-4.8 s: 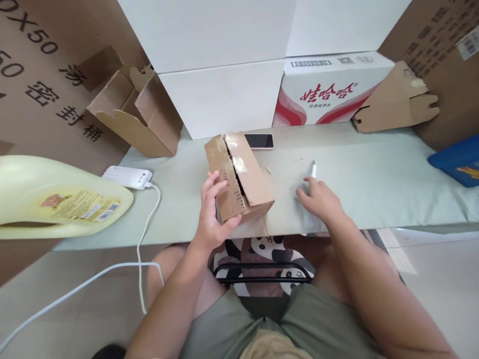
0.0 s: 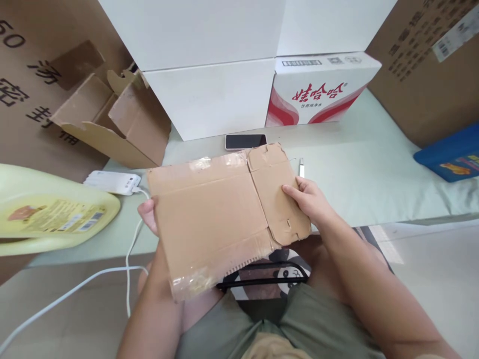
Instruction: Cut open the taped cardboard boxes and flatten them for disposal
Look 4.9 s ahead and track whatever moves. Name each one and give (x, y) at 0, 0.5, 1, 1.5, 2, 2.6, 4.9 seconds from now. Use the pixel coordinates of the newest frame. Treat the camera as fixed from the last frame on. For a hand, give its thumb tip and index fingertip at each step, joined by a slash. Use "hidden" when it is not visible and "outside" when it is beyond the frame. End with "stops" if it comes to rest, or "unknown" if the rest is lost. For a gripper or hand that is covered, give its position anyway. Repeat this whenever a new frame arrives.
taped brown cardboard box: (225, 217) (341, 136) (358, 120) (370, 107) stops
taped brown cardboard box: (116, 123) (116, 123) (116, 123) (116, 123) (116, 123) (120, 131) (233, 179)
right hand: (280, 186)/(283, 189) (371, 181)/(380, 178) unknown

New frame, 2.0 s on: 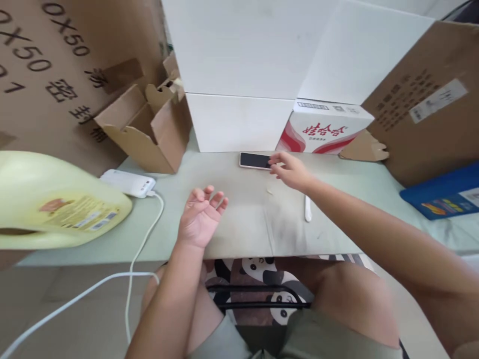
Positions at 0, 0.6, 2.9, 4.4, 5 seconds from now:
taped brown cardboard box: (144, 132) (149, 136) (253, 194) (254, 214) (253, 214)
white utility knife: (308, 207) (308, 207) (308, 207) (294, 198) (298, 193)
left hand: (210, 202)/(198, 204) (178, 201)/(172, 205) (222, 190)/(233, 210) (236, 208)/(241, 195) (235, 207)/(241, 194)
right hand: (272, 168)/(271, 161) (157, 159)/(150, 156) (294, 228)/(281, 198) (295, 207)/(294, 202) (299, 207)/(296, 193)

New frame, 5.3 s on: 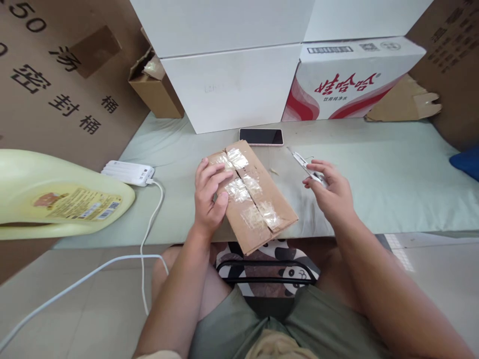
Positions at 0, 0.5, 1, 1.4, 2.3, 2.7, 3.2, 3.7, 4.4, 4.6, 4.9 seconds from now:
white utility knife: (308, 169) (317, 193) (275, 212) (279, 215) (307, 231) (321, 256) (325, 203) (257, 183) (256, 185) (258, 185) (263, 192)
left hand: (224, 191)/(232, 176) (226, 192)/(233, 176) (226, 191)/(234, 176) (225, 191)/(235, 177) (225, 190)/(235, 176) (225, 191)/(236, 176) (227, 191)/(237, 176) (232, 196)/(240, 180) stops
right hand: (307, 181)/(305, 170) (323, 208)/(343, 214) (280, 227)/(275, 240) (288, 227)/(293, 243) (306, 239)/(316, 259) (325, 261)/(340, 288) (315, 211)/(321, 221) (259, 189)/(243, 181) (262, 193)/(245, 185) (262, 194)/(245, 186) (267, 198)/(249, 191)

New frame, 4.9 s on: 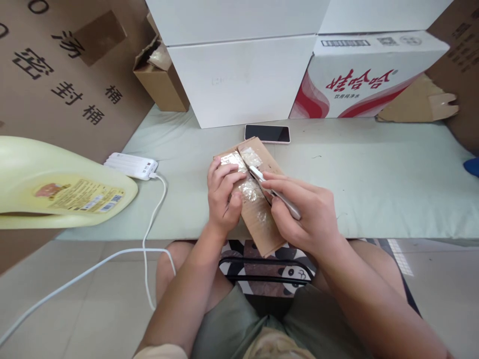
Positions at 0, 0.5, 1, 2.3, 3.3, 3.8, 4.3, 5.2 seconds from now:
taped brown cardboard box: (258, 197) (264, 196) (266, 195) (276, 187) (290, 170) (292, 168) (279, 167) (254, 158)
white utility knife: (272, 190) (353, 175) (339, 171) stops
left hand: (239, 192)/(247, 178) (237, 191)/(247, 178) (236, 190)/(246, 177) (240, 188)/(236, 165) (304, 237)/(277, 163) (275, 203)/(256, 166) (249, 196)/(240, 171) (217, 174)/(223, 177)
right hand: (276, 196)/(258, 189) (355, 193)/(337, 191) (312, 185)/(309, 176) (307, 198)/(293, 177) unknown

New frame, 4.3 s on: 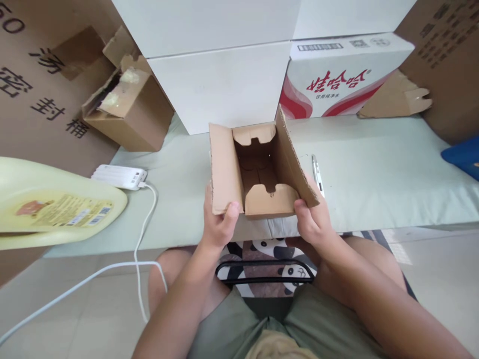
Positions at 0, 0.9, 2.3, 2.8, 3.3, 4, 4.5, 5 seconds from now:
taped brown cardboard box: (262, 170) (242, 162) (255, 207) (253, 201) (288, 217) (276, 209) (275, 190) (262, 183)
left hand: (234, 201)/(226, 176) (205, 180)/(212, 183) unknown
right hand: (295, 201)/(292, 165) (291, 187)/(287, 171) (317, 183)/(310, 174) (325, 168)/(316, 167) (292, 185)/(287, 180) (312, 167)/(317, 167) (333, 157)/(329, 165) (318, 167)/(320, 164)

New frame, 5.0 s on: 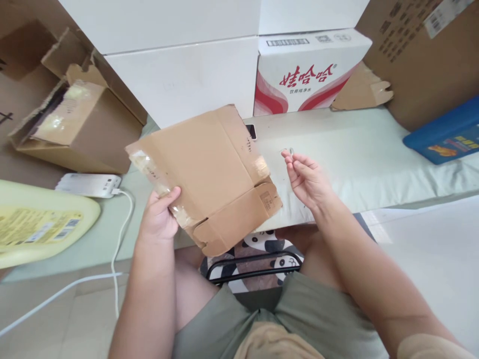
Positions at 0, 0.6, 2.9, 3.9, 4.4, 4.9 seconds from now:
taped brown cardboard box: (206, 179) (206, 179) (412, 55) (327, 96) stops
taped brown cardboard box: (79, 127) (79, 127) (79, 127) (79, 127) (96, 133) (210, 175)
left hand: (185, 187)/(176, 179) (186, 186)/(178, 178) (230, 196)/(226, 207) (159, 204)/(152, 196) (136, 205)/(130, 202) (104, 202)/(96, 186)
right hand: (290, 161)/(293, 158) (301, 155)/(295, 158) (398, 78)/(405, 86) (148, 152)/(141, 147) (90, 164)/(68, 141) (230, 179)/(223, 155)

